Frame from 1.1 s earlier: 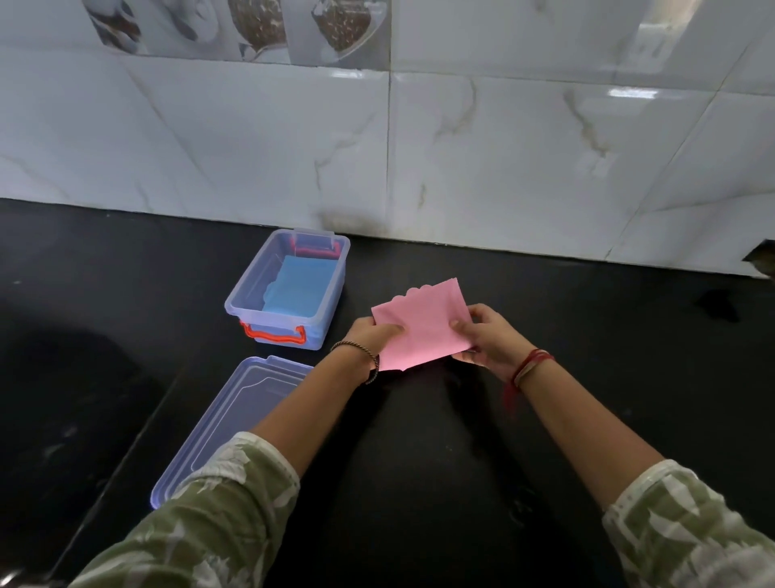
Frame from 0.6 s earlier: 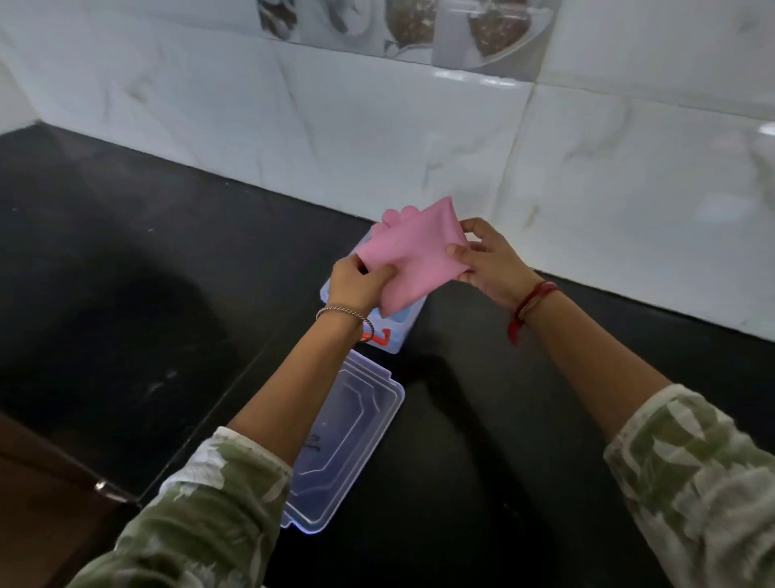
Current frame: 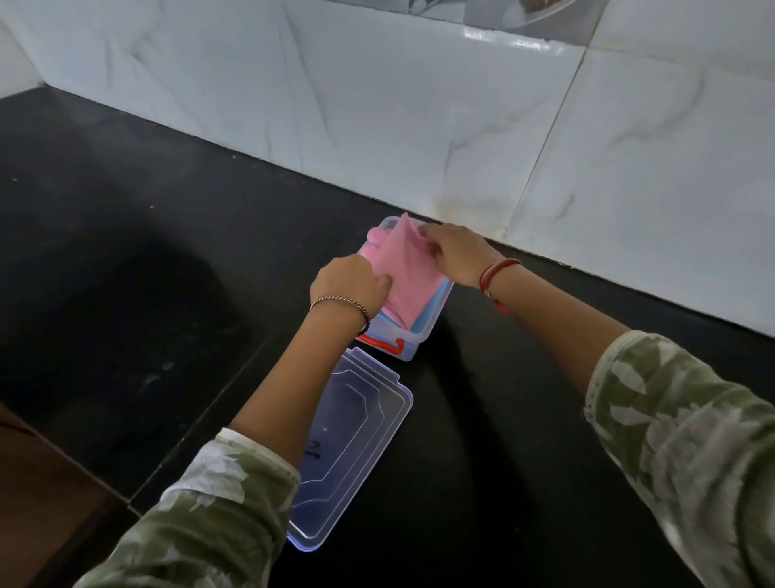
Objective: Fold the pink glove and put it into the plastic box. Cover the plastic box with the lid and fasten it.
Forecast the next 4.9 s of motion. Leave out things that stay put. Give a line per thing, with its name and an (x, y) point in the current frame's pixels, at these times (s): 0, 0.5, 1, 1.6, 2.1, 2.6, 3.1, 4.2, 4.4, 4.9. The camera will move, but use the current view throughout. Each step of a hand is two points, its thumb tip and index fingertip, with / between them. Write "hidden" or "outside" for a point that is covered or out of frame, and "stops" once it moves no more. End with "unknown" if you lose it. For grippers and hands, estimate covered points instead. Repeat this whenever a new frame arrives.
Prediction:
pink rubber glove: (404, 272) (423, 288) (423, 290) (459, 293) (586, 383) (612, 418) stops
clear plastic box with red latches: (401, 295) (401, 295) (401, 295) (456, 317) (595, 410) (612, 439) stops
clear plastic lid: (333, 445) (333, 445) (333, 445) (333, 445) (333, 445) (333, 445) (307, 471) outside (694, 471) (658, 444)
left hand: (386, 269)/(364, 289) (414, 303)/(405, 269) (398, 283)/(393, 282) (477, 329)/(449, 322) (579, 401)/(578, 382) (530, 383)/(525, 376) (397, 409)/(407, 364) (628, 410)/(609, 396) (547, 387)/(534, 392) (544, 385)/(524, 379)
right hand: (431, 243)/(419, 236) (439, 250)/(420, 250) (439, 254)/(434, 257) (485, 298)/(493, 295) (614, 405)/(616, 418) (674, 452)/(660, 444) (584, 413)/(568, 407) outside/(774, 479) (743, 489)/(733, 480) (733, 471)/(717, 466)

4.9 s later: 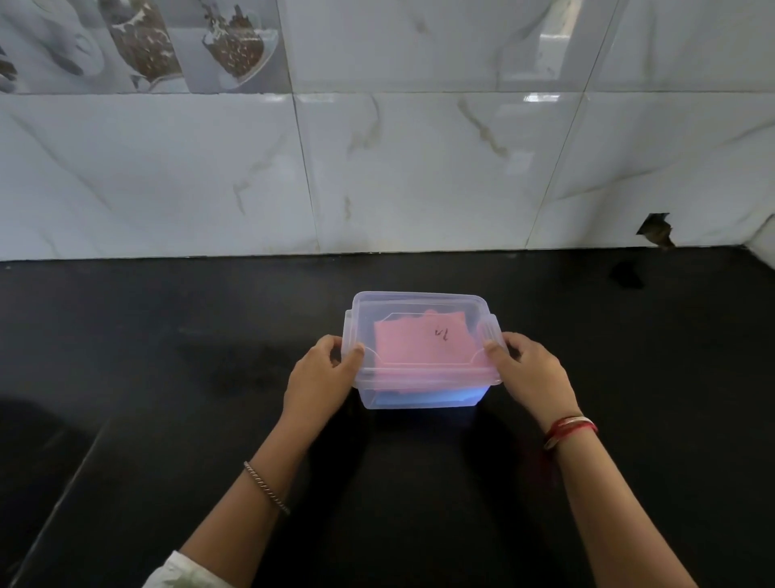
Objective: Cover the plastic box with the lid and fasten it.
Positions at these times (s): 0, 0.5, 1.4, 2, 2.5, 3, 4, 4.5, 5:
pink rubber glove: (425, 341) (425, 341) (425, 341) (425, 341) (425, 341) (428, 338) (498, 260) (500, 243) (501, 236)
clear plastic box with red latches: (423, 356) (420, 353) (422, 354) (419, 355) (419, 356) (426, 349) (496, 266) (498, 248) (497, 245)
clear plastic lid: (423, 338) (420, 337) (419, 337) (418, 339) (419, 341) (427, 335) (498, 253) (499, 236) (498, 230)
left hand: (359, 340)/(350, 345) (359, 346)/(360, 348) (356, 346)/(342, 329) (357, 344)/(335, 319) (375, 337)/(344, 290) (425, 346)/(403, 328) (495, 257)/(474, 259) (498, 242)/(475, 243) (489, 210)/(484, 201)
right hand: (487, 337)/(485, 340) (488, 333)/(482, 334) (485, 332)/(486, 317) (488, 328)/(488, 320) (470, 337)/(497, 298) (461, 334)/(461, 355) (524, 254)/(521, 258) (521, 239)/(520, 238) (526, 217)/(525, 196)

